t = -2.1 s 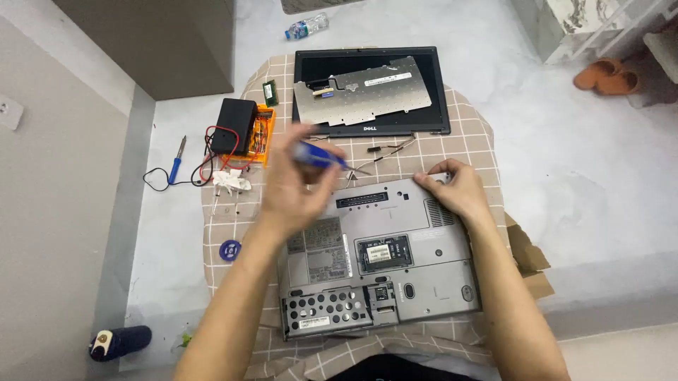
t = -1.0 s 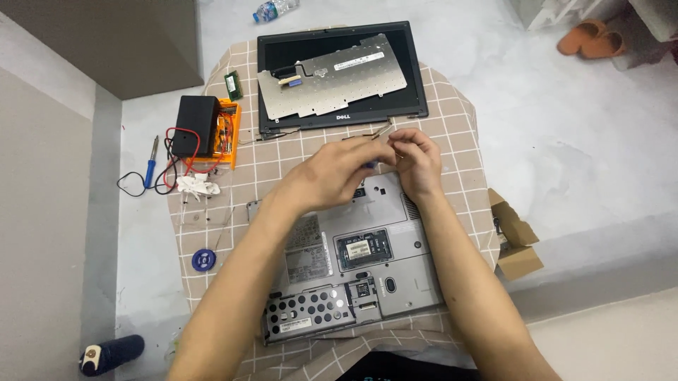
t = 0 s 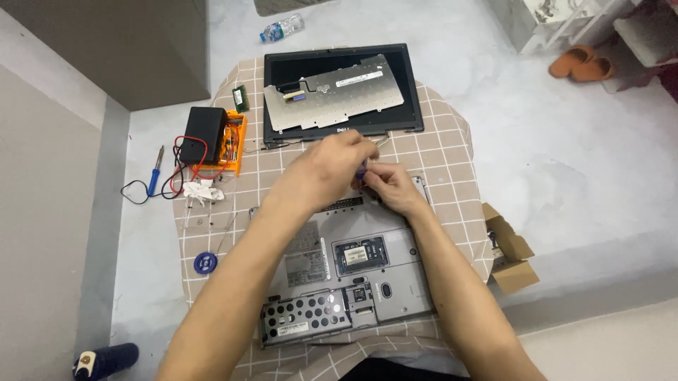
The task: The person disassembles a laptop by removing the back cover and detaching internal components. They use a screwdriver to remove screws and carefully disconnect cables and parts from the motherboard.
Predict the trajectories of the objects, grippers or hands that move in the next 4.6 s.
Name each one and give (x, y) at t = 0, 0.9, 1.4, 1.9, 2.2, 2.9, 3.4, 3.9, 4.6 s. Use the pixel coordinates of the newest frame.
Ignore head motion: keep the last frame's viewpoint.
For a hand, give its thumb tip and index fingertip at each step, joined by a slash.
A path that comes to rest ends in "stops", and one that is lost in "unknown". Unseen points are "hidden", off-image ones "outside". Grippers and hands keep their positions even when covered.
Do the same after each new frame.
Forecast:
left hand: (351, 165)/(374, 155) (408, 147)/(366, 149) (407, 156)/(371, 152) (384, 155)/(374, 152) (376, 165)/(369, 155) (381, 167)/(370, 148) (354, 183)/(362, 172) (356, 170)/(369, 146) (380, 168)/(373, 133)
right hand: (363, 176)/(354, 170) (364, 180)/(364, 173) (367, 179)/(367, 170) (361, 178)/(360, 170) (361, 182)/(362, 171) (362, 177)/(362, 179) (369, 170)/(355, 163) (362, 172)/(348, 164) (357, 191)/(355, 182)

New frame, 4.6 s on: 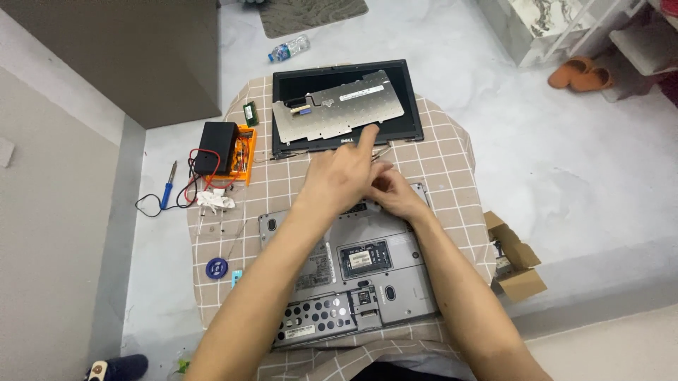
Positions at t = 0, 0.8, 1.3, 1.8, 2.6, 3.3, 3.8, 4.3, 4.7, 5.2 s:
blue-handled screwdriver: (352, 177) (332, 174) (272, 270) (292, 325) (235, 362) (277, 311) (301, 247) (270, 256) (280, 247) (236, 197)
left hand: (380, 169)/(373, 137) (327, 154)/(334, 127) (244, 262)/(243, 245) (279, 310)/(281, 295) (235, 314)/(235, 301) (270, 264)/(264, 247) (285, 226)/(285, 222) (277, 236)/(283, 236) (272, 232)/(278, 233) (248, 203)/(239, 202)
right hand: (360, 194)/(358, 186) (360, 193)/(352, 178) (362, 210)/(358, 205) (342, 214)/(343, 208) (319, 226)/(319, 219) (406, 208)/(410, 210) (211, 226)/(214, 218) (267, 186)/(265, 167) (362, 242)/(356, 192) (393, 209)/(403, 165)

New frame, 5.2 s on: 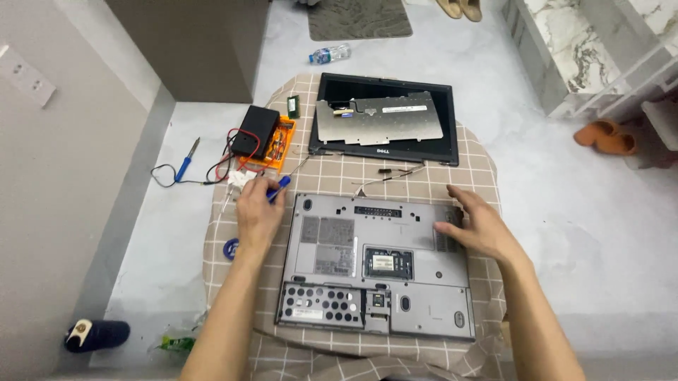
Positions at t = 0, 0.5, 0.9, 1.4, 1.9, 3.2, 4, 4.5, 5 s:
gray laptop base with motherboard: (378, 265) (380, 262) (385, 246) (445, 276) (414, 282) (421, 295) (432, 299) (416, 283) (429, 289)
black laptop palmrest frame with touchpad: hidden hidden hidden (438, 259) (406, 271) (405, 284) (411, 285) (400, 269) (392, 258)
left hand: (284, 193)/(277, 189) (313, 236)/(290, 226) (295, 231)/(283, 218) (275, 321)/(333, 251) (319, 348)/(338, 302) outside (371, 329)/(365, 318) (406, 329)/(406, 343) (405, 316)/(411, 333)
right hand: (433, 226)/(448, 186) (471, 244)/(471, 233) (559, 266)/(505, 235) (607, 258)/(570, 234) (545, 257)/(489, 217) (459, 239)/(455, 211) (432, 189)/(429, 182) (369, 222)/(365, 184) (364, 220)/(364, 186)

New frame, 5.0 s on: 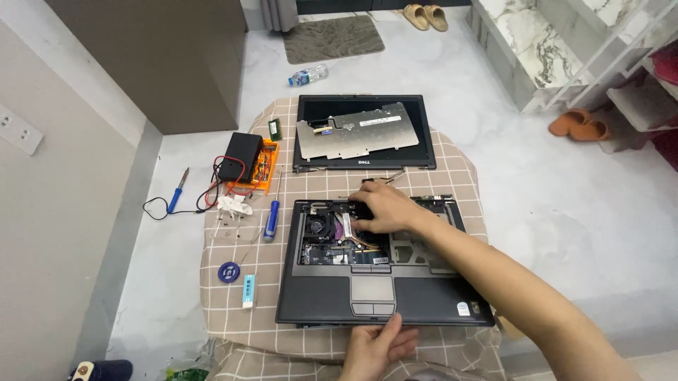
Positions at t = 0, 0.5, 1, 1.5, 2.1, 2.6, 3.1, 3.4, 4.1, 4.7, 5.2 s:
black laptop palmrest frame with touchpad: (381, 261) (383, 249) (363, 226) (406, 241) (366, 180) (353, 226) (342, 222) (330, 213) (323, 212) (333, 234) (337, 246)
black cable with white connectors: hidden hidden hidden hidden (456, 169) (509, 203) (544, 232) (573, 256) (589, 257) (550, 181) (550, 198)
left hand: (399, 315)/(407, 332) (396, 319)/(395, 304) (390, 315)/(386, 292) (333, 248)/(308, 217) (308, 229)/(334, 216) (223, 285)/(257, 232) (216, 281)/(228, 242) (201, 279)/(214, 242) (191, 292)/(203, 251) (195, 303)/(206, 264) (184, 309)/(193, 275)
right hand: (351, 227)/(349, 196) (356, 181)/(353, 162) (367, 171)/(366, 138) (404, 277)/(363, 219) (450, 213)/(453, 178) (471, 221)/(465, 181) (487, 245)/(493, 214) (494, 250)/(498, 231) (509, 250)/(511, 230) (505, 269)/(527, 229) (501, 293)/(497, 254)

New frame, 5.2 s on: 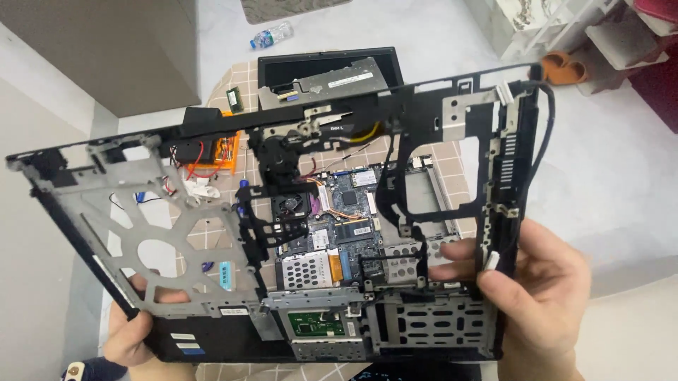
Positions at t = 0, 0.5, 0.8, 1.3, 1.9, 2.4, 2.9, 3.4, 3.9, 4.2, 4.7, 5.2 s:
black laptop palmrest frame with touchpad: (302, 233) (327, 221) (300, 212) (288, 202) (284, 219) (277, 246) (268, 245) (274, 251) (269, 248) (278, 250) (270, 256) (257, 263)
black cable with white connectors: (538, 159) (459, 165) (419, 168) (359, 148) (395, 165) (381, 176) (389, 178) (379, 188) (378, 179) (385, 181) (406, 185) (399, 189)
left hand: (141, 319)/(148, 280) (167, 254)/(113, 234) (403, 228)/(371, 213) (377, 201)/(365, 209) (396, 221)/(389, 200) (415, 264)/(402, 230) (415, 274)/(387, 215) (357, 140)/(361, 121) (358, 141)/(356, 149) (362, 143)/(360, 151) (375, 160)/(378, 152) (367, 179)/(370, 159)
right hand: (483, 275)/(479, 227) (412, 268)/(439, 204) (373, 254)/(398, 212) (376, 237)/(396, 187) (398, 249)/(401, 208) (401, 270)/(407, 220) (411, 273)/(408, 228) (399, 277)/(391, 245) (388, 218)/(381, 210) (400, 211)/(392, 232) (414, 210)/(412, 254) (413, 228)/(407, 200)

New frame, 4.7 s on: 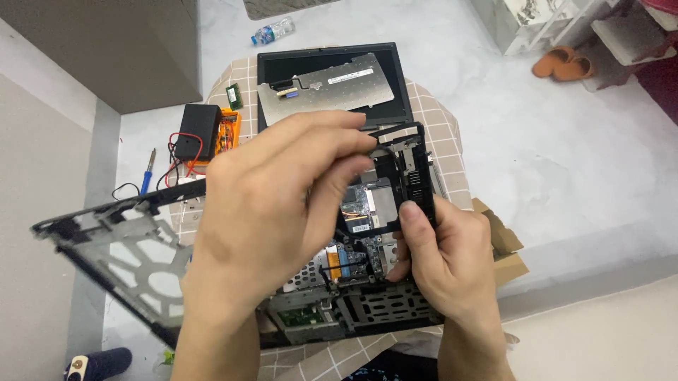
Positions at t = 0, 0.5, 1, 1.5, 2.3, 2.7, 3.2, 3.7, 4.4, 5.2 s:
black laptop palmrest frame with touchpad: (265, 249) (251, 255) (245, 255) (254, 244) (286, 232) (302, 228) (293, 241) (295, 238) (288, 253) (298, 251)
black cable with white connectors: (396, 178) (389, 181) (385, 176) hidden hidden (389, 194) (396, 198) (404, 202) (410, 208) (417, 214)
left hand: (366, 153)/(369, 145) (357, 172)/(360, 151) (358, 159)/(357, 149) (396, 190)/(390, 156) (384, 175)/(376, 149) (394, 182)/(392, 182) (382, 190)/(404, 199) (393, 196)/(383, 204) (403, 217)/(393, 211) (396, 200)/(402, 206)
right hand: (407, 204)/(406, 248) (406, 222)/(401, 194) (401, 228)/(417, 165) (400, 221)/(413, 169) (394, 184)/(392, 193) (409, 208)/(413, 213) (420, 224)/(409, 221) (411, 210)/(396, 216) (405, 216)/(417, 244) (422, 223)/(398, 238)

